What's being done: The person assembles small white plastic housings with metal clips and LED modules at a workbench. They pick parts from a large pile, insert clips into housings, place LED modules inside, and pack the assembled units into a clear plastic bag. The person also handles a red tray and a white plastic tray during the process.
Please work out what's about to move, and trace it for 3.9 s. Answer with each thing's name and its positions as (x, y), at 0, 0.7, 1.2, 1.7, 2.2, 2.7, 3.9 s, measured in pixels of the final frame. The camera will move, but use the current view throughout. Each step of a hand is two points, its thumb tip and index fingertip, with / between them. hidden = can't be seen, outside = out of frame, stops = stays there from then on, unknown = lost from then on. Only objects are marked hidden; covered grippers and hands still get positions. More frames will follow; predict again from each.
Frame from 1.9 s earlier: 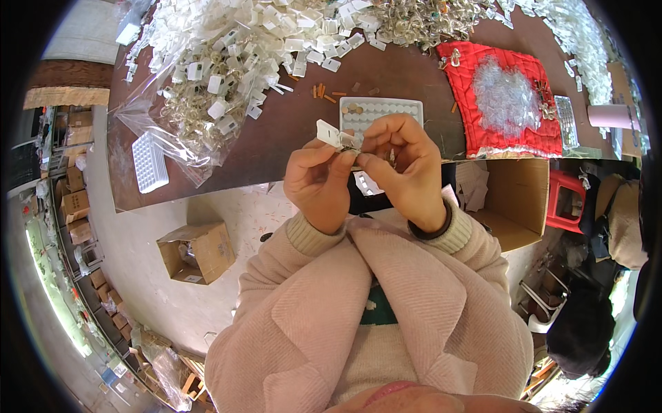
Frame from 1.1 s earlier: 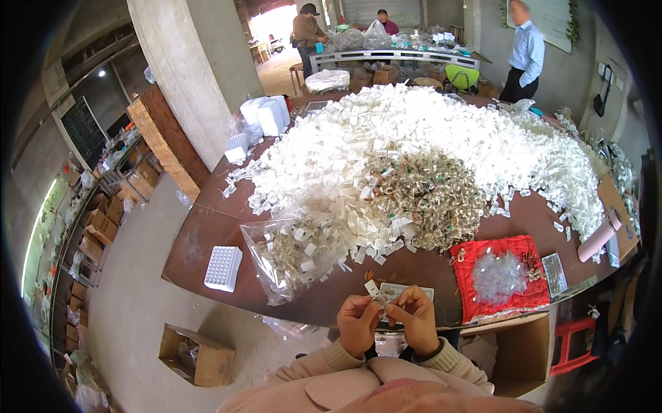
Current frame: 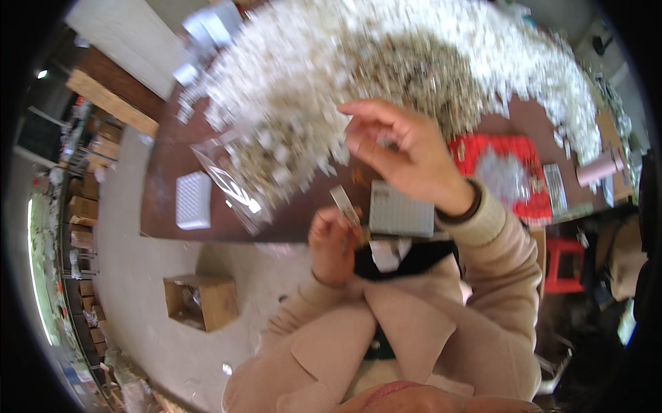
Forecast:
white plastic LED housing with metal clip: (345, 206) (346, 207) (359, 206) (369, 210) (364, 213) (348, 207) (363, 210)
left hand: (341, 218)/(338, 213) (339, 218)/(341, 211) (349, 220)/(352, 206) (361, 221)/(362, 209) (356, 225)/(362, 213) (340, 218)/(343, 209) (359, 220)/(365, 213)
right hand: (355, 144)/(340, 112) (397, 199)/(386, 187) (380, 211)/(375, 205) (380, 227)/(372, 219) (383, 227)/(372, 214) (385, 197)/(381, 185) (375, 236)/(372, 223)

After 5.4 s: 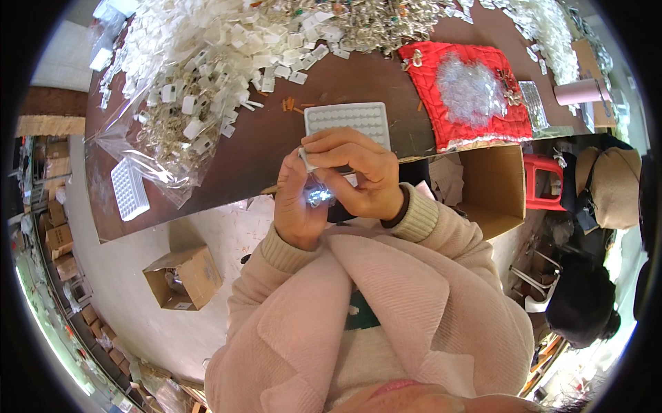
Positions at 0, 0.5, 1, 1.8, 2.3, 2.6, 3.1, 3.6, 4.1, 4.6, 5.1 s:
white plastic LED housing with metal clip: (309, 165) (340, 163) (342, 163) (342, 162) (352, 158) (349, 155) (343, 166) (342, 171) (339, 173) (341, 177) (294, 177)
small clear plastic tab: hidden hidden hidden (471, 82) (474, 83) (480, 70) (436, 100) (349, 163) hidden hidden hidden
left hand: (288, 163)/(307, 140) (324, 158)/(335, 154) (327, 158)/(338, 150) (329, 156)/(339, 147) (346, 151)/(353, 148) (344, 152)/(352, 144) (330, 161)/(343, 152) (328, 170)/(333, 156) (329, 174)/(330, 156) (332, 179)/(331, 161) (278, 171)/(297, 155)
right hand: (322, 169)/(312, 162) (440, 125)/(442, 111) (461, 111)/(461, 106) (477, 86)/(477, 76) (475, 85)/(479, 83) (484, 82)/(486, 76) (442, 103)/(439, 91) (361, 163)/(363, 153) (358, 170)/(360, 159) (357, 175)/(354, 167) (370, 158)/(371, 151)

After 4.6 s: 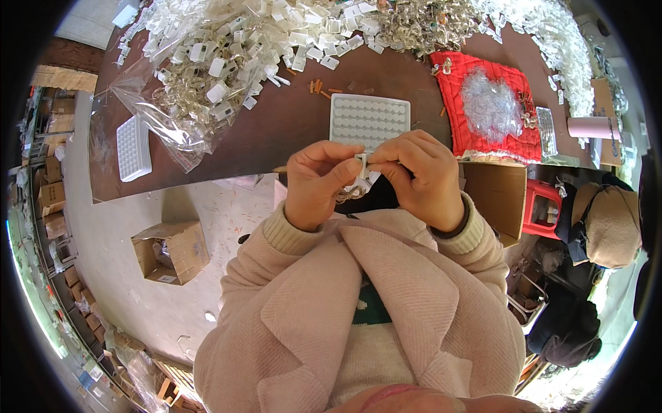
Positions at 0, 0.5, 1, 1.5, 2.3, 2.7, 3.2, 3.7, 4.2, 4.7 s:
white plastic LED housing with metal clip: (362, 165) (312, 159) (352, 163) hidden hidden hidden hidden hidden hidden hidden
white plastic battery tray: (369, 121) (370, 124) (486, 189) hidden hidden hidden hidden hidden hidden hidden
clear plastic bag of assembled units: (197, 93) (197, 93) (197, 93) (197, 93) (203, 80) (184, 91) (136, 113) (143, 126) (164, 105) (155, 103)
left hand: (353, 166)/(354, 148) (297, 150)/(318, 137) (340, 156)/(361, 148) (189, 81)/(156, 55) (214, 128)/(207, 141) (143, 136)/(139, 153) (70, 174)/(68, 180) (87, 175)/(92, 180) (142, 28)/outside (122, 11)/(125, 15)
right hand: (378, 166)/(378, 157) (388, 153)/(390, 146) (485, 216)/(490, 213) (447, 117)/(449, 102) (223, 39)/(215, 32) (185, 39)/(187, 35) outside (138, 8)/outside (135, 219)/(132, 203) (139, 212)/(131, 210)

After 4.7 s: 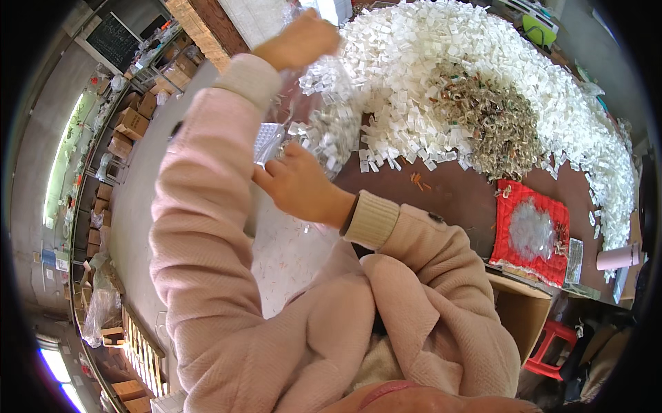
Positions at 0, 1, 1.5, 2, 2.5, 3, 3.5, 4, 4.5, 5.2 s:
clear plastic bag of assembled units: (319, 129) (440, 209) (438, 196) (430, 197) (423, 221) (427, 200) (450, 212) (440, 209) (469, 223) (495, 333)
left hand: (319, 48)/(321, 53) (342, 143)/(348, 152) (380, 173)/(382, 163) (387, 169)/(390, 166) (365, 201)/(365, 209) (396, 232)/(410, 216) (427, 230)/(459, 192) (436, 216)/(448, 184) (440, 232)/(467, 173) (477, 278)/(477, 275)
right hand: (271, 185)/(268, 179) (494, 206)/(500, 192) (496, 190)/(498, 184) (483, 193)/(487, 175) (478, 232)/(469, 237) (479, 201)/(468, 219) (487, 238)/(481, 241) (427, 240)/(433, 223) (441, 255)/(471, 221) (502, 333)/(493, 323)

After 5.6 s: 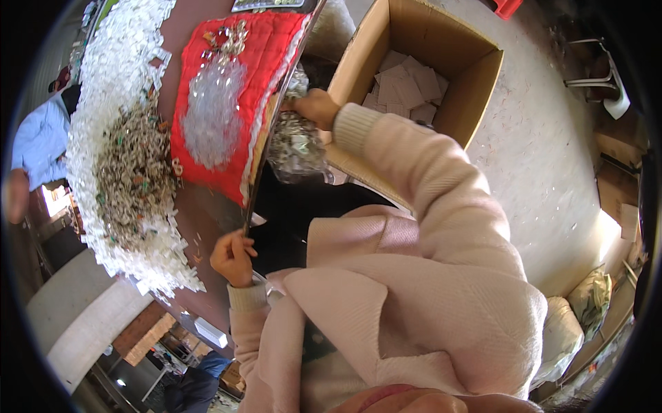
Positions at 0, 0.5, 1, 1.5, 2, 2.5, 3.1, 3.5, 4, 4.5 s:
stack of white battery trays: (211, 332) (211, 332) (211, 332) (211, 332) (211, 332) (211, 332) (212, 325) (216, 321) (236, 336) (242, 324)
white plastic cover tray: (209, 332) (209, 332) (209, 332) (209, 332) (209, 332) (209, 332) (211, 329) (215, 325) (235, 341) (239, 328)
left hand: (236, 234)/(239, 231) (235, 265)/(238, 265) (229, 256)/(233, 258) (239, 255)/(243, 257) (259, 225)/(258, 226) (261, 296)/(269, 298) (218, 330)/(232, 324) (220, 328)/(228, 324) (240, 341)/(238, 336) (251, 330)/(244, 318)
right hand: (283, 107)/(293, 110) (249, 83)/(260, 88) (270, 85)/(278, 91) (285, 87)/(292, 88) (298, 106)/(298, 102) (282, 222)/(278, 219) (198, 321)/(186, 313) (205, 317)/(200, 309) (227, 332)/(220, 322) (230, 318)/(233, 310)

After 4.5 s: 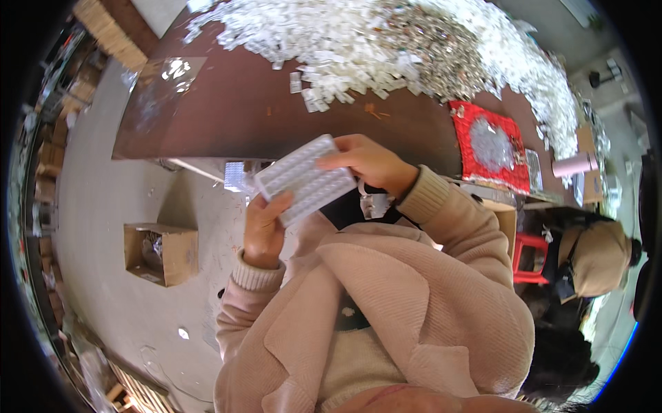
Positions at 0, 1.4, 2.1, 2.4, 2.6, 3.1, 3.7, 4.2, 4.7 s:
stack of white battery trays: (306, 180) (413, 144) (413, 143) (413, 136) (418, 123) (414, 132) (424, 124) stops
white plastic cover tray: (305, 178) (407, 141) (406, 140) (405, 133) (411, 117) (404, 132) (415, 118) (442, 154) (457, 247)
left hand: (287, 193)/(287, 174) (375, 128)/(387, 134) (380, 138)/(386, 132) (384, 152)/(387, 126) (385, 137)/(395, 112) (381, 157)/(389, 136) (391, 133)/(388, 105) (372, 165)/(355, 128) (353, 176)/(353, 156)
right hand: (318, 162)/(313, 161) (417, 166)/(425, 143) (417, 166)/(424, 142) (420, 156)/(426, 134) (422, 141)/(432, 121) (422, 164)/(429, 144) (439, 138)/(438, 122) (470, 184)/(476, 172) (479, 248)/(486, 243)

